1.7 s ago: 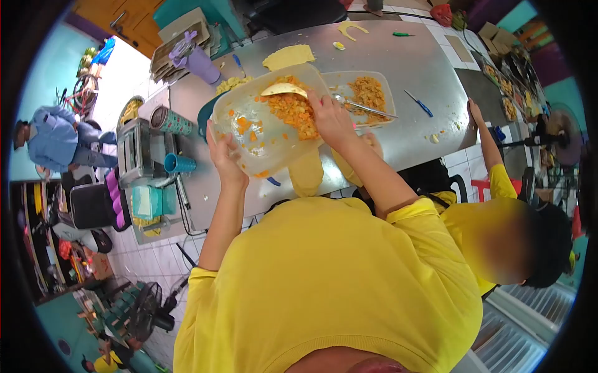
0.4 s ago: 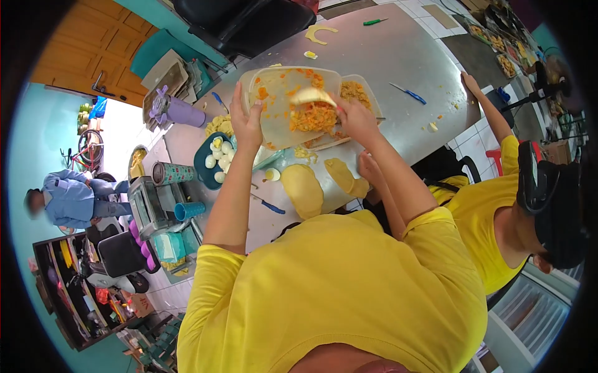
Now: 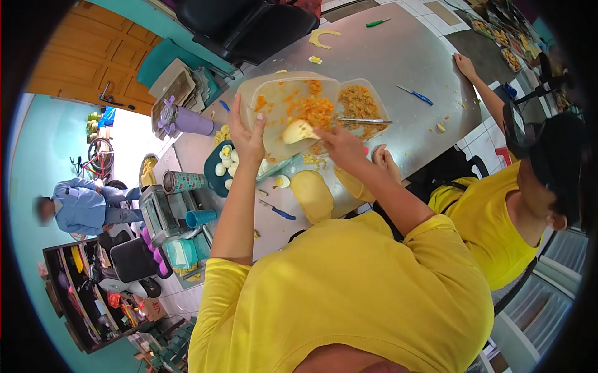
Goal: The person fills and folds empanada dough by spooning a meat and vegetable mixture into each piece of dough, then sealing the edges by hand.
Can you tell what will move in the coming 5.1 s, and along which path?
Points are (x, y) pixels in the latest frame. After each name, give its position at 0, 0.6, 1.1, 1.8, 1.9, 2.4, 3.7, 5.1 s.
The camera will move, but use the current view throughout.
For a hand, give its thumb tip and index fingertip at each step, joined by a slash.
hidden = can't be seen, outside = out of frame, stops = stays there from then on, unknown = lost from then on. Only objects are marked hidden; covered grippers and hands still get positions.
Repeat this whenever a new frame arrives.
large translucent plastic tub: (290, 116) (303, 110) (285, 113) (271, 100) (274, 100) (276, 92) (264, 99) (263, 94)
cream serving spoon with pink handle: (312, 133) (320, 124) (326, 86) (324, 90) (304, 74) (280, 79) (308, 78) (328, 88)
left hand: (261, 114)/(238, 95) (288, 128)/(267, 101) (276, 117)/(245, 93) (258, 116)/(223, 96) (254, 116)/(218, 97) (238, 113)/(214, 99) (230, 114)/(205, 99) (236, 117)/(198, 97)
right hand: (323, 139)/(316, 126) (332, 140)/(324, 126) (341, 111)/(333, 92) (333, 112)/(330, 99) (322, 102)/(319, 87) (287, 105)/(287, 92) (318, 105)/(311, 91) (341, 100)/(335, 85)

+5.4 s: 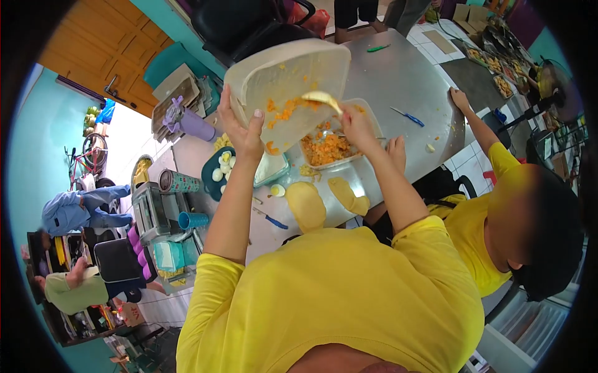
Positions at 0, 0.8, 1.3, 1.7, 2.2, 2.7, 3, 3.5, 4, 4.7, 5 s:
large translucent plastic tub: (286, 94) (291, 94) (300, 88) (298, 105) (303, 101) (302, 102) (289, 94) (245, 126) (229, 165) (204, 223) (202, 237)
cream serving spoon with pink handle: (333, 103) (311, 138) (288, 131) (336, 126) (345, 141) (339, 104) (342, 149) (337, 157) stops
metal spoon: (367, 132) (367, 132) (367, 132) (367, 132) (367, 132) (367, 132) (367, 132) (343, 135) (339, 132) (327, 133) (346, 124)
left hand: (259, 111)/(227, 86) (248, 105)/(226, 85) (243, 103)/(226, 84) (274, 118)/(246, 91) (288, 127)/(267, 95) (284, 124)/(258, 91) (284, 131)/(263, 101) (230, 151)/(195, 139) (207, 195)/(183, 188) (201, 243)/(180, 238) (194, 265)/(177, 263)
right hand: (343, 115)/(343, 105) (323, 148)/(316, 134) (308, 140)/(300, 127) (343, 133)/(339, 123) (350, 144)/(347, 134) (343, 120)/(341, 110) (348, 153)/(346, 144) (356, 140)/(358, 138) (360, 145)/(361, 133) (353, 138)/(357, 135) (371, 147)/(375, 144)

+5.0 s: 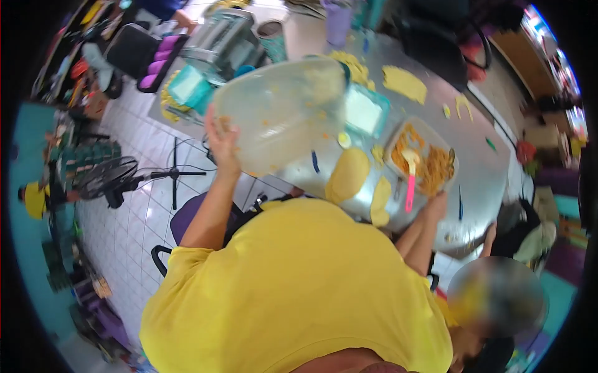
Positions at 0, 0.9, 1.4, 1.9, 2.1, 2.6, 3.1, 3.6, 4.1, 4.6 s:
large translucent plastic tub: (278, 114) (256, 136) (266, 130) (248, 119) (250, 123) (274, 119) hidden hidden hidden hidden
cream serving spoon with pink handle: (411, 175) (411, 175) (411, 175) (415, 174) (417, 180) (416, 194) outside outside outside outside
metal spoon: (448, 170) (374, 144) (286, 126) (270, 123) (270, 123) (270, 123) hidden hidden hidden hidden
left hand: (237, 128)/(215, 107) (215, 148)/(214, 145) (228, 144)/(233, 143) (209, 132)/(217, 136) (213, 135)/(219, 141) (306, 114)/(308, 99) (346, 353)/(359, 358) outside outside outside
right hand: (431, 195)/(434, 197) (373, 165)/(369, 164) (294, 144)/(302, 150) (407, 192)/(417, 187) (400, 199)/(404, 199) (398, 217)/(398, 211) outside outside outside outside

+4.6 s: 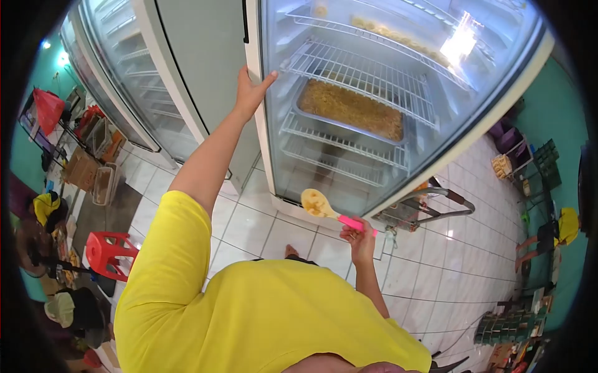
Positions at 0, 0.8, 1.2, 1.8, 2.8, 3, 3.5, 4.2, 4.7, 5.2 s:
cream serving spoon with pink handle: (336, 215) (207, 177) (264, 167) (359, 116) (343, 116) (354, 121) (355, 112) (306, 123) (225, 176) (152, 200)
glass refrigerator door: (374, 98) (379, 116) (448, 240) (449, 262) stops
left hand: (274, 74)/(249, 67) (241, 178)/(227, 138) (242, 276)/(219, 263) (318, 106)/(321, 93) (357, 103)/(354, 102) (356, 93)/(357, 97) (334, 84)/(336, 89) (304, 96)/(325, 99) (218, 143)/(232, 140) (135, 189)/(141, 177)
right hand: (367, 222)/(354, 217) (221, 175)/(222, 175) (268, 178)/(270, 174) (353, 119)/(362, 116) (351, 119)/(348, 118) (373, 124)/(366, 121) (377, 119)/(372, 116) (328, 138)/(321, 132) (232, 191)/(239, 184) (162, 204)/(165, 196)

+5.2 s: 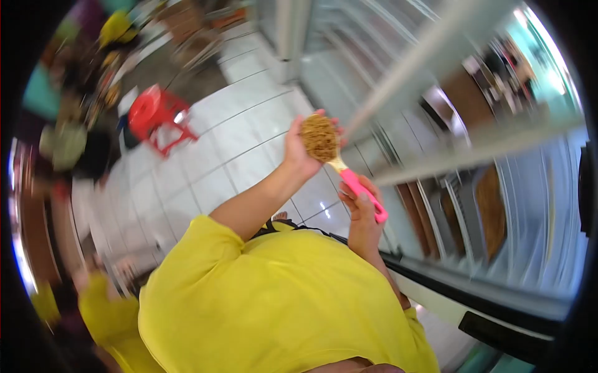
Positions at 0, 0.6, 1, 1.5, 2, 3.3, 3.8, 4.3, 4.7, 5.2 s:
cream serving spoon with pink handle: (340, 168) (242, 265) outside outside outside outside outside outside outside (147, 367)
left hand: (298, 115)/(319, 111) (194, 281)/(190, 265) outside outside outside outside outside stops
right hand: (359, 190)/(356, 174) (265, 252)/(252, 244) outside outside outside outside outside outside outside (137, 361)/(140, 362)

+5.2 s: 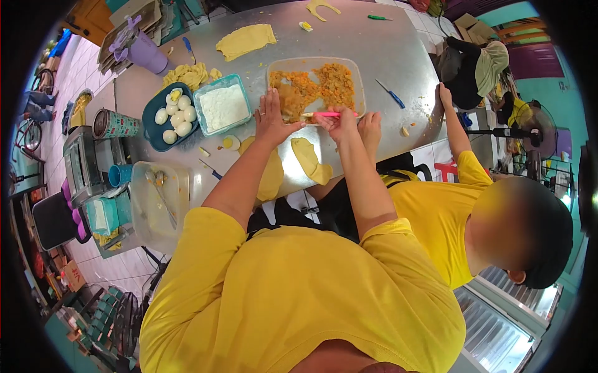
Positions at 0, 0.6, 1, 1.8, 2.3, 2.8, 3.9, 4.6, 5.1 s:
large translucent plastic tub: (160, 204) (160, 204) (160, 204) (160, 204) (160, 204) (160, 204) (160, 204) (160, 204) (162, 238)
cream serving spoon with pink handle: (312, 115) (327, 102) (327, 85) (304, 87) (332, 90) (306, 114) (303, 117) (317, 145) (298, 121)
right hand: (334, 106)/(328, 108) (348, 94)/(344, 95) (326, 95)/(324, 90) (305, 100)/(304, 92) (332, 106)/(329, 100) (324, 103)/(318, 104) (302, 140)/(299, 130) (321, 164)/(319, 154) (329, 130)/(317, 122)

